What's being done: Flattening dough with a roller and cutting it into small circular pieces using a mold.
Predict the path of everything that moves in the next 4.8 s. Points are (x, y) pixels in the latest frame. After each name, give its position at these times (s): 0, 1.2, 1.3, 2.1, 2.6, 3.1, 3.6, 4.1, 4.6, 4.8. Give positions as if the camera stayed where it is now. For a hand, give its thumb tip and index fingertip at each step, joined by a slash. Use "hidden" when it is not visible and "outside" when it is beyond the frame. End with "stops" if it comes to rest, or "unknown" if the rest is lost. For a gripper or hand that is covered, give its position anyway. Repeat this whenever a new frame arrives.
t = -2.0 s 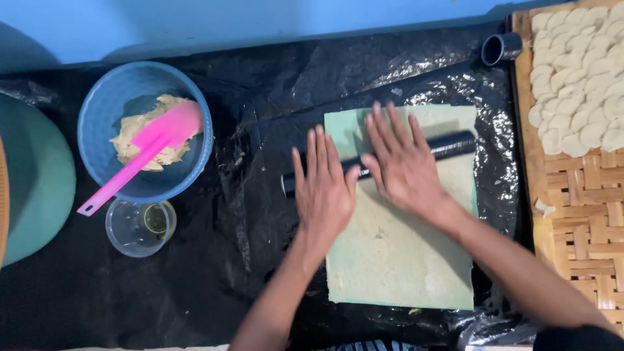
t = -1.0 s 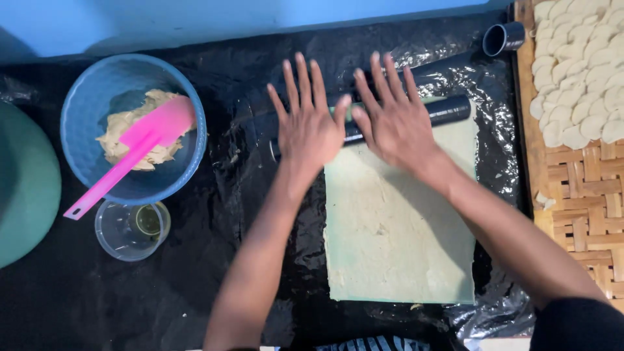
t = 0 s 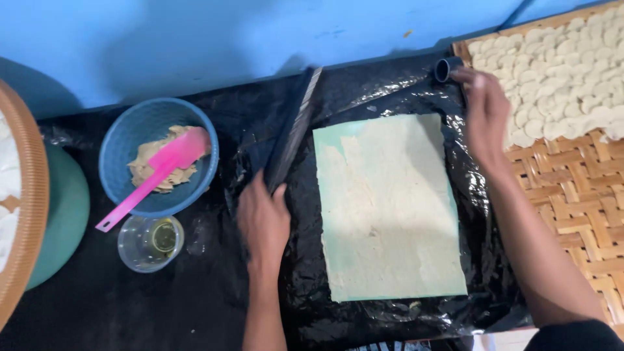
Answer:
black rolling pin: (287, 141) (287, 179) stops
pink spatula: (161, 174) (156, 152) (160, 157) (164, 160) (186, 158) (176, 159) (177, 168) (142, 166) (159, 166) (165, 161)
left hand: (282, 186)/(260, 171) (152, 164)/(148, 157) (154, 174)/(150, 164) (169, 153)/(165, 170) (190, 146)/(192, 158) (182, 155)/(172, 168) (181, 156)/(173, 177) (141, 157)/(142, 176) (168, 162)/(152, 172) (172, 158)/(157, 169)
right hand: (479, 78)/(459, 73) (253, 167)/(245, 144) (243, 159)/(236, 127) (215, 146)/(221, 121) (215, 148)/(219, 123) (220, 146)/(223, 119) (224, 144)/(224, 116) (209, 140)/(200, 130) (217, 132)/(221, 109) (218, 131)/(221, 110)

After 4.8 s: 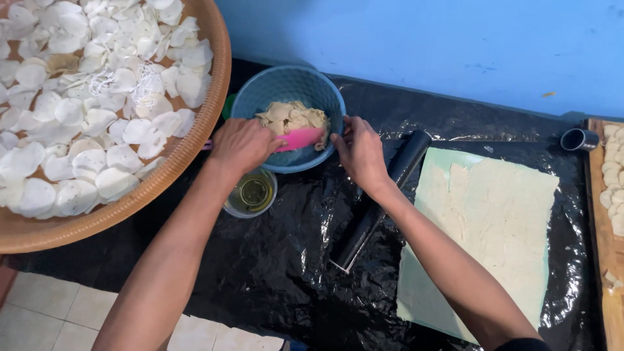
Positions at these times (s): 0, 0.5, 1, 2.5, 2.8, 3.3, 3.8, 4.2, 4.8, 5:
black rolling pin: (380, 202) (380, 202) (380, 202) (372, 229) (370, 230) (370, 232) (368, 236) (356, 213) (333, 189) (333, 189)
pink spatula: (275, 141) (282, 146) (276, 150) (304, 166) stops
small piece of dough: (320, 145) (327, 138) (334, 129) (440, 216) (460, 244) stops
left hand: (283, 142)/(262, 145) (292, 137)/(274, 144) (285, 142)/(266, 157) (386, 240)/(362, 212) (386, 240)/(364, 215) (384, 241)/(363, 218) (381, 244)/(360, 222) (370, 216)/(350, 203) (342, 191)/(326, 183) (343, 194)/(333, 187)
right hand: (334, 136)/(344, 121) (335, 136)/(344, 117) (342, 142)/(338, 120) (456, 233)/(447, 211) (461, 197)/(455, 173) (463, 229)/(460, 203) (492, 274)/(496, 241) (535, 338)/(545, 322) (538, 350)/(550, 341) (538, 350)/(551, 339)

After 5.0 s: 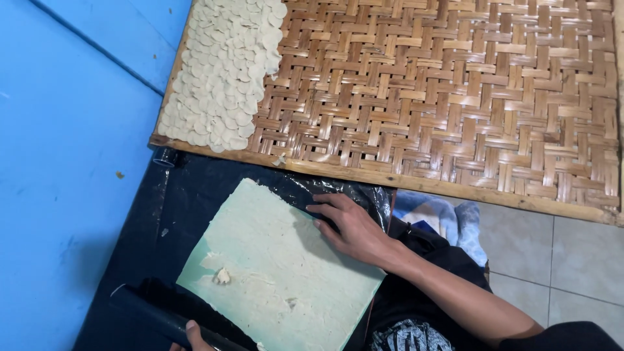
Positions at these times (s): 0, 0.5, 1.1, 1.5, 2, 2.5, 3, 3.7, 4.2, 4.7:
black rolling pin: (185, 331) (200, 327) outside outside (229, 309) (225, 305) (210, 295) (233, 299) (223, 295) (221, 297)
left hand: (192, 321)/(184, 328) (207, 323)/(190, 330) outside (244, 350)/outside (246, 318)/(216, 306) (238, 302)/(195, 305) (185, 298)/(151, 307) (248, 314)/(213, 310) (211, 293)/(168, 303) (207, 294)/(160, 306)
right hand: (317, 225)/(311, 207) (308, 228)/(298, 216) (296, 168)/(291, 155) (275, 173)/(273, 159) (229, 257)/(207, 240) (224, 268)/(199, 251) (179, 243)/(158, 219) (230, 271)/(204, 250) (201, 265)/(174, 243) (196, 268)/(169, 246)

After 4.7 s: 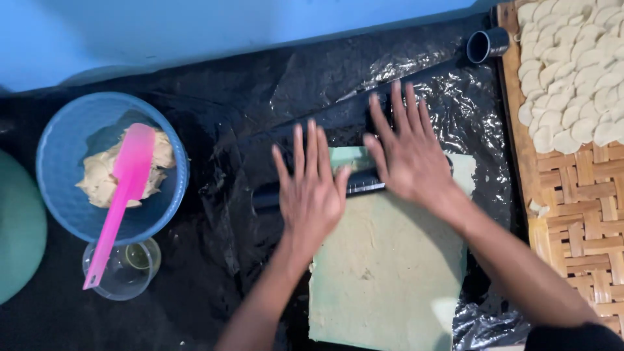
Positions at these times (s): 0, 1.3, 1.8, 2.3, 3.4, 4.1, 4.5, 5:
black rolling pin: (352, 183) (344, 184) (348, 195) (348, 171) (347, 134) (352, 119) stops
thin dough scrap: hidden hidden hidden hidden hidden (338, 131) (335, 130) (385, 172)
left hand: (348, 167)/(318, 128) (337, 156)/(310, 119) (355, 206)/(324, 162) (345, 169)/(314, 136) (337, 98)/(309, 60) (310, 118)/(292, 122) (309, 112)/(292, 118) (308, 113)/(292, 118)
right hand: (367, 141)/(375, 97) (357, 162)/(359, 122) (364, 181)/(374, 139) (363, 163)/(373, 122) (359, 82)/(374, 43) (378, 131)/(368, 114) (354, 139)/(352, 131) (390, 182)/(383, 175)

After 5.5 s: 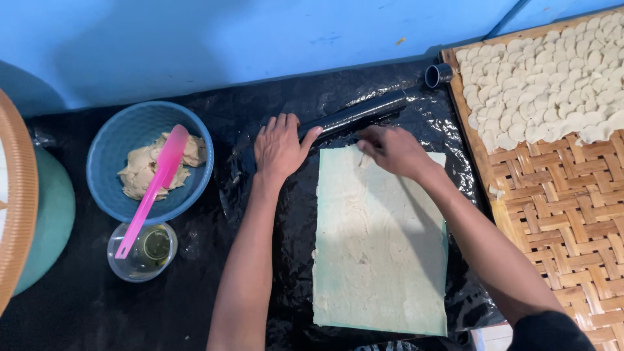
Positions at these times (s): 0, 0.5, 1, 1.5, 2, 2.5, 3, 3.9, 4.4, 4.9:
black rolling pin: (333, 123) (333, 122) (337, 122) (338, 125) (368, 153) (368, 161) (366, 163) (359, 136) (362, 127) (359, 123)
thin dough scrap: (365, 160) (365, 160) (365, 161) (367, 162) hidden hidden hidden hidden (376, 141) (375, 145)
left hand: (320, 130)/(294, 129) (320, 129)/(294, 130) (321, 130)/(296, 131) (320, 150)/(301, 131) (351, 173)/(338, 145) (353, 186)/(338, 151) (352, 179)/(330, 147) (352, 118)/(327, 87) (336, 124)/(331, 111) (328, 115)/(319, 108)
right hand: (361, 140)/(364, 133) (357, 145)/(356, 141) (368, 163)/(368, 156) (374, 170)/(372, 163) (399, 144)/(400, 134) (388, 166)/(397, 131) (383, 165)/(394, 130) (376, 107)/(387, 80) (389, 96)/(403, 97) (376, 148)/(378, 141)

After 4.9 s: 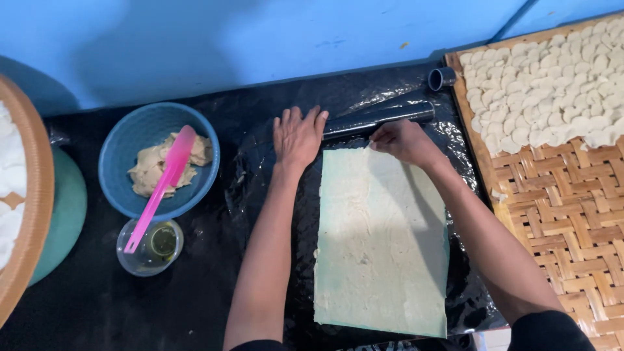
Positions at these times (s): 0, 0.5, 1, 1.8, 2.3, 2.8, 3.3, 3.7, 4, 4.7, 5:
black rolling pin: (355, 123) (330, 128) (326, 127) (342, 149) (346, 166) (343, 146) (342, 145) (345, 172) (348, 184) (317, 247) (308, 235)
thin dough scrap: (371, 144) (373, 136) (330, 164) (332, 168) hidden hidden hidden hidden hidden hidden hidden
left hand: (324, 115)/(316, 108) (295, 125)/(286, 121) (293, 128)/(282, 134) (309, 172)/(312, 141) (338, 192)/(314, 153) (333, 141)/(308, 113) (333, 130)/(309, 106) (332, 194)/(319, 161) (336, 202)/(331, 176) (324, 265)/(303, 237) (315, 253)/(292, 225)
right hand: (372, 147)/(374, 140) (376, 136)/(379, 129) (338, 166)/(338, 160) (370, 147)/(365, 139) (364, 166)/(375, 131) (357, 125)/(362, 97) (356, 119)/(363, 94) (364, 187)/(374, 150) (385, 193)/(383, 158) (312, 226)/(302, 193) (285, 205)/(277, 166)

